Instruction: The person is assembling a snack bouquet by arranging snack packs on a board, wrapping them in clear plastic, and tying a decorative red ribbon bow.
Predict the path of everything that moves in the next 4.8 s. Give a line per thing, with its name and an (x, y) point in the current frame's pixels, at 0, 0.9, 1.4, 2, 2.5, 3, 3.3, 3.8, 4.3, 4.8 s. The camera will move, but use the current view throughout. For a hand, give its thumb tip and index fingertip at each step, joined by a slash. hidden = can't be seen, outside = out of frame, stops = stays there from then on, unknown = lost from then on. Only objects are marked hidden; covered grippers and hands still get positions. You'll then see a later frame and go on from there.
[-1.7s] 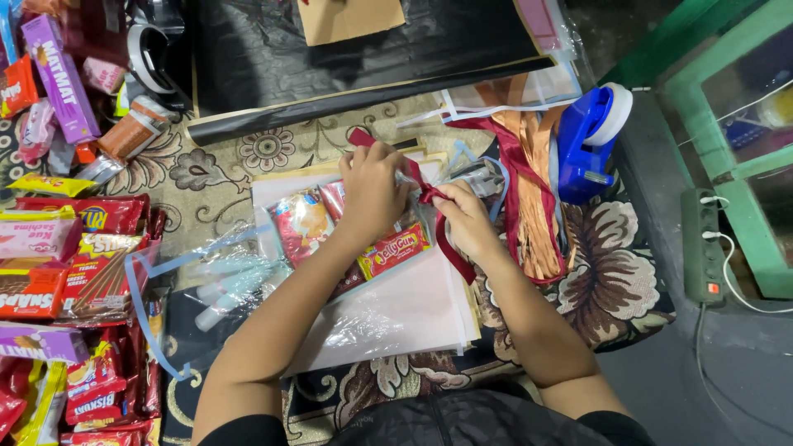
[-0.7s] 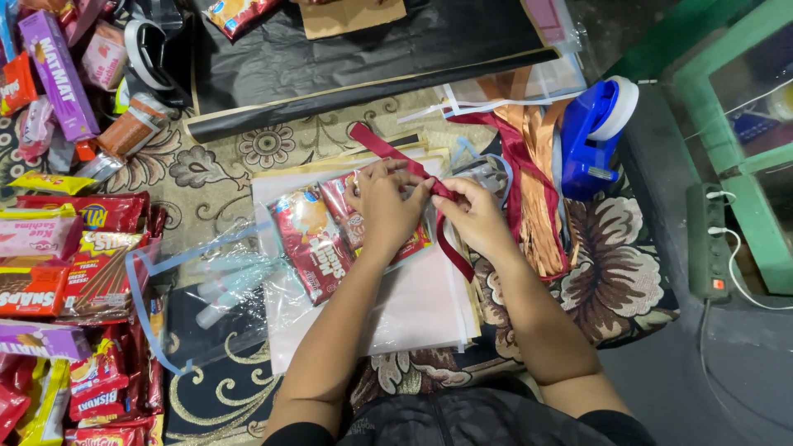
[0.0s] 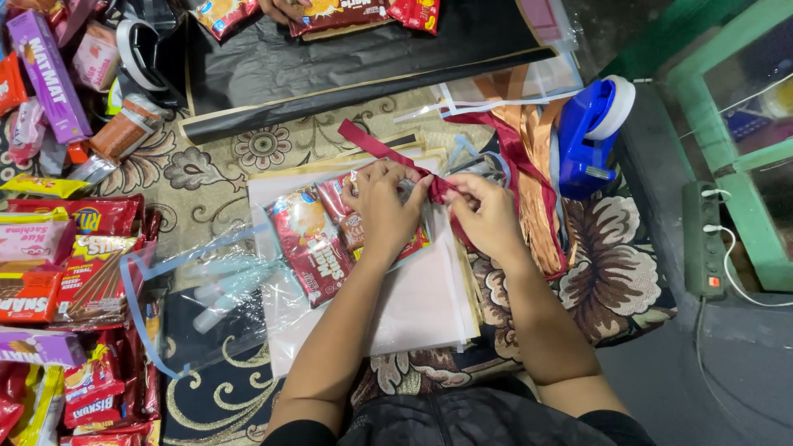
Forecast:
left hand: (428, 182)/(418, 186) (427, 181)/(417, 186) (420, 183)/(417, 180) (420, 184)/(419, 179) (425, 163)/(429, 161) (425, 154)/(429, 153) (418, 150)/(423, 149) (405, 134)/(408, 141) (416, 148)/(418, 148) (421, 143)/(416, 123)
right hand: (447, 197)/(442, 185) (447, 203)/(452, 195) (447, 207)/(441, 196) (435, 207)/(425, 214) (442, 207)/(433, 214) (440, 217)/(434, 227) (439, 222)/(430, 231) (478, 202)/(466, 194) (453, 209)/(446, 195) (445, 227)/(439, 210)

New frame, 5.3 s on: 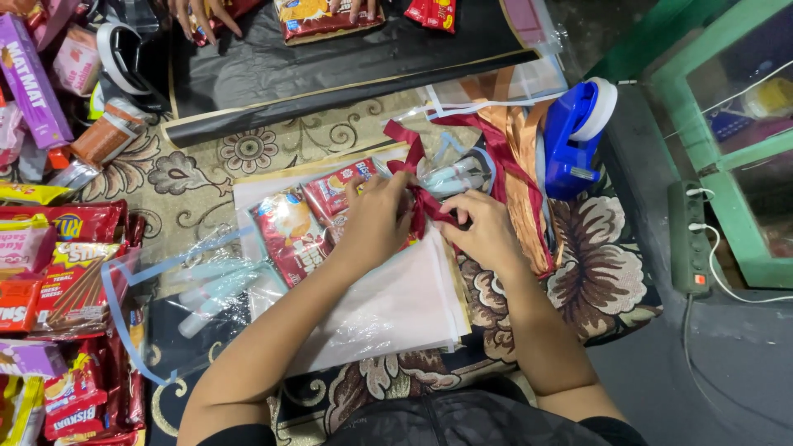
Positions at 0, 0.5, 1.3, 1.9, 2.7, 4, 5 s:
left hand: (406, 220)/(415, 188) (410, 204)/(421, 196) (412, 212)/(419, 208) (415, 172)/(413, 165) (412, 182)/(410, 170) (412, 200)/(414, 176) (392, 171)/(395, 154)
right hand: (443, 225)/(443, 212) (417, 237)/(428, 218) (435, 225)/(430, 235) (425, 238)/(428, 246) (442, 215)/(446, 213) (447, 227)/(446, 227) (434, 228)/(439, 224)

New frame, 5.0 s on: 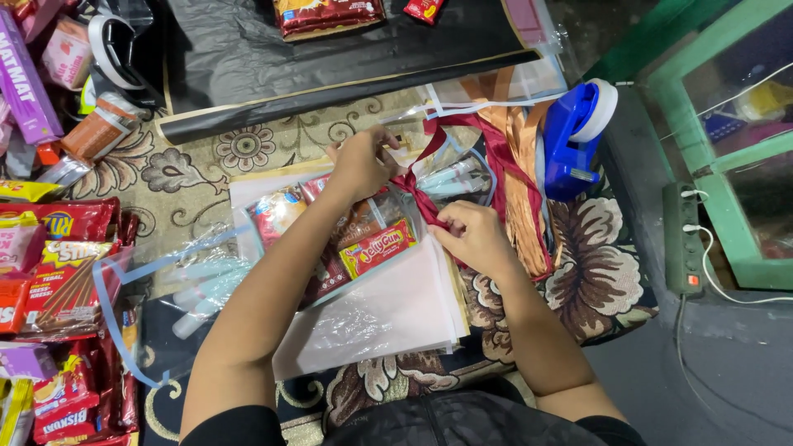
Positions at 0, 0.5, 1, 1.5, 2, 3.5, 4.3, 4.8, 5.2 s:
snack bouquet wrapped in clear plastic: (328, 234) (328, 234) (328, 234) (328, 234) (328, 234) (325, 233) (341, 203) (292, 266) (292, 264)
red satin ribbon: (415, 191) (415, 191) (415, 192) (413, 191) (414, 196) (205, 279) stops
left hand: (392, 170)/(395, 153) (399, 166)/(402, 158) (394, 169)/(396, 146) (389, 160)/(399, 146) (397, 127)/(397, 129) (304, 174)/(283, 180) (369, 289)/(354, 264) (342, 330)/(342, 304) (323, 320)/(344, 311)
right hand: (434, 229)/(439, 224) (434, 234)/(439, 229) (433, 236)/(440, 232) (433, 244)/(444, 244) (431, 237)/(442, 238) (385, 290)/(374, 281) (334, 126)/(357, 142) (251, 229)/(265, 208) (276, 207)/(275, 191)

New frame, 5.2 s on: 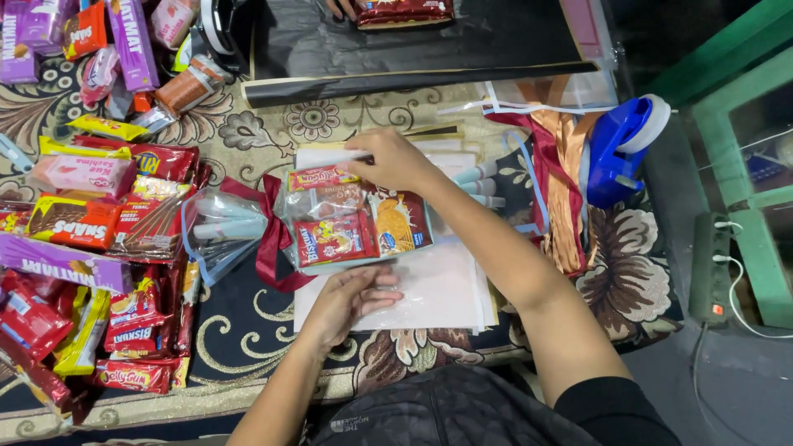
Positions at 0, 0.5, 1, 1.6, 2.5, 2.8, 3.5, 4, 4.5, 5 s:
red satin ribbon: (546, 161) (546, 161) (546, 161) (604, 195) (589, 169) (592, 175) (574, 176) (570, 176) (572, 173) (574, 169)
left hand: (373, 273)/(390, 271) (424, 258)/(419, 211) (446, 250)/(428, 190) (466, 234)/(454, 159) (460, 264)/(475, 157) (454, 246)/(459, 142) (450, 242)/(444, 174) (460, 257)/(452, 174) (447, 228)/(437, 186) (442, 200)/(434, 167)
right hand: (346, 165)/(345, 151) (594, 191)/(595, 182) (572, 268)/(576, 276) (621, 250)/(624, 252) (518, 219)/(540, 203) (537, 227)/(543, 201) (511, 222)/(511, 230) (518, 203)/(525, 215) (547, 197)/(538, 183) (512, 201)/(515, 193)

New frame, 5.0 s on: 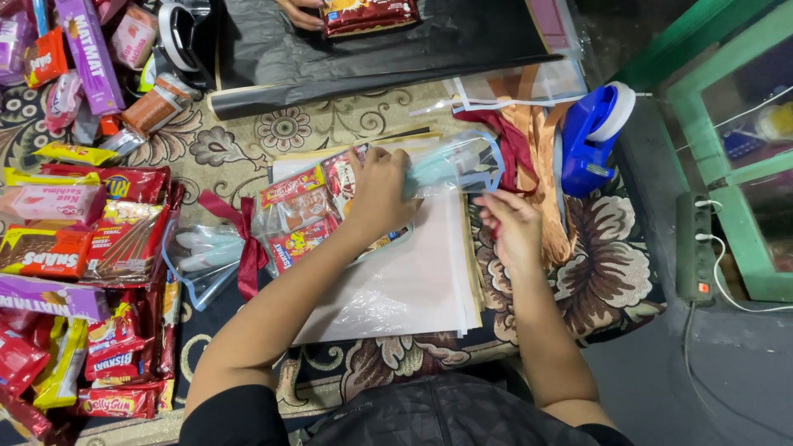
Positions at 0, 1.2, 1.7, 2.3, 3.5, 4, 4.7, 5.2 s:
red satin ribbon: (515, 167) (481, 204) (479, 222) (423, 231) (414, 170) (409, 169) (428, 166) (425, 163)
left hand: (416, 201)/(405, 169) (430, 205)/(419, 171) (428, 207)/(417, 176) (426, 152)/(423, 145) (421, 166)/(422, 161) (406, 157)/(423, 150) (429, 174)/(428, 157) (425, 170)/(433, 160)
right hand: (485, 197)/(488, 190) (417, 194)/(417, 189) (426, 238)/(429, 242) (422, 266)/(414, 263) (442, 185)/(448, 183) (425, 179)/(420, 156) (440, 160)/(441, 148) (443, 148)/(439, 149)

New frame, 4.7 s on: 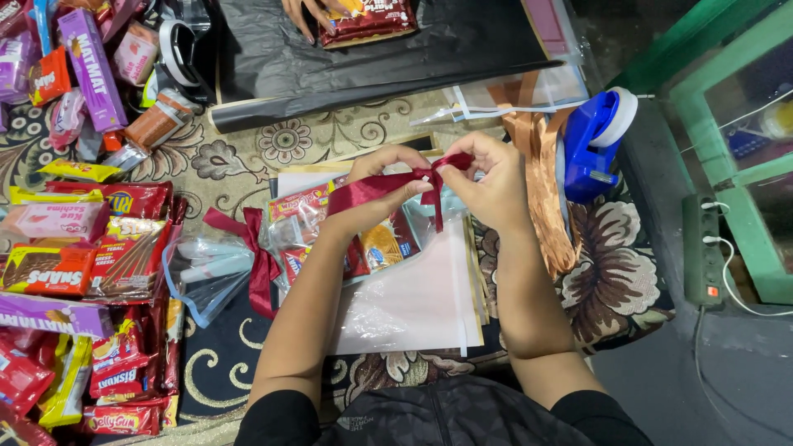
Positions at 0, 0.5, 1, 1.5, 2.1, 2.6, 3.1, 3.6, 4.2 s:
red satin ribbon: (428, 176) (425, 173) (417, 182) (424, 200) (425, 200) (424, 206) (419, 214) (416, 210) (417, 206)
left hand: (429, 184)/(428, 166) (425, 179)/(433, 169) (417, 172)/(423, 169) (398, 137)/(404, 142) (410, 166)/(426, 149) (419, 187)/(421, 177) (426, 203)/(413, 185) (415, 180)/(420, 174) (400, 184)/(409, 176)
right hand: (440, 168)/(440, 157) (442, 158)/(439, 160) (447, 196)/(452, 195) (445, 271)/(452, 281) (427, 242)/(440, 233) (438, 235)/(444, 225) (427, 243)/(431, 233) (425, 250)/(425, 239) (436, 230)/(432, 225)

